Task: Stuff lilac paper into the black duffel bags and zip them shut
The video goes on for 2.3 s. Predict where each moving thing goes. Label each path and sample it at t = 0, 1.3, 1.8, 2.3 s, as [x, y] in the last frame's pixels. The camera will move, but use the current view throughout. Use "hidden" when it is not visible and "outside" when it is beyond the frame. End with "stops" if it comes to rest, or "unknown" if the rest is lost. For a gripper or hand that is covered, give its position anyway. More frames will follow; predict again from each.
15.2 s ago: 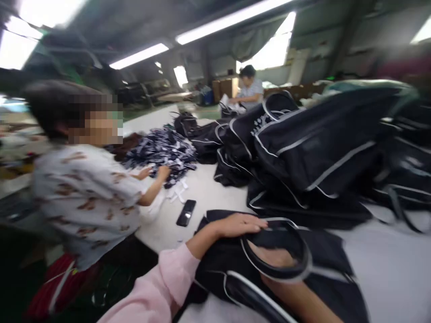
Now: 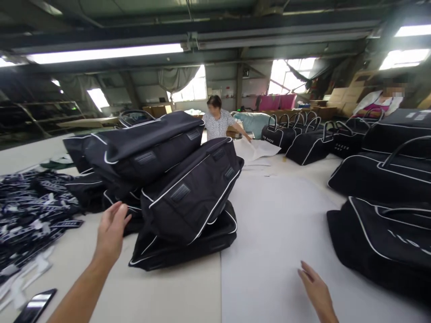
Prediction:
black duffel bag with white piping: [192, 193] hidden outside outside

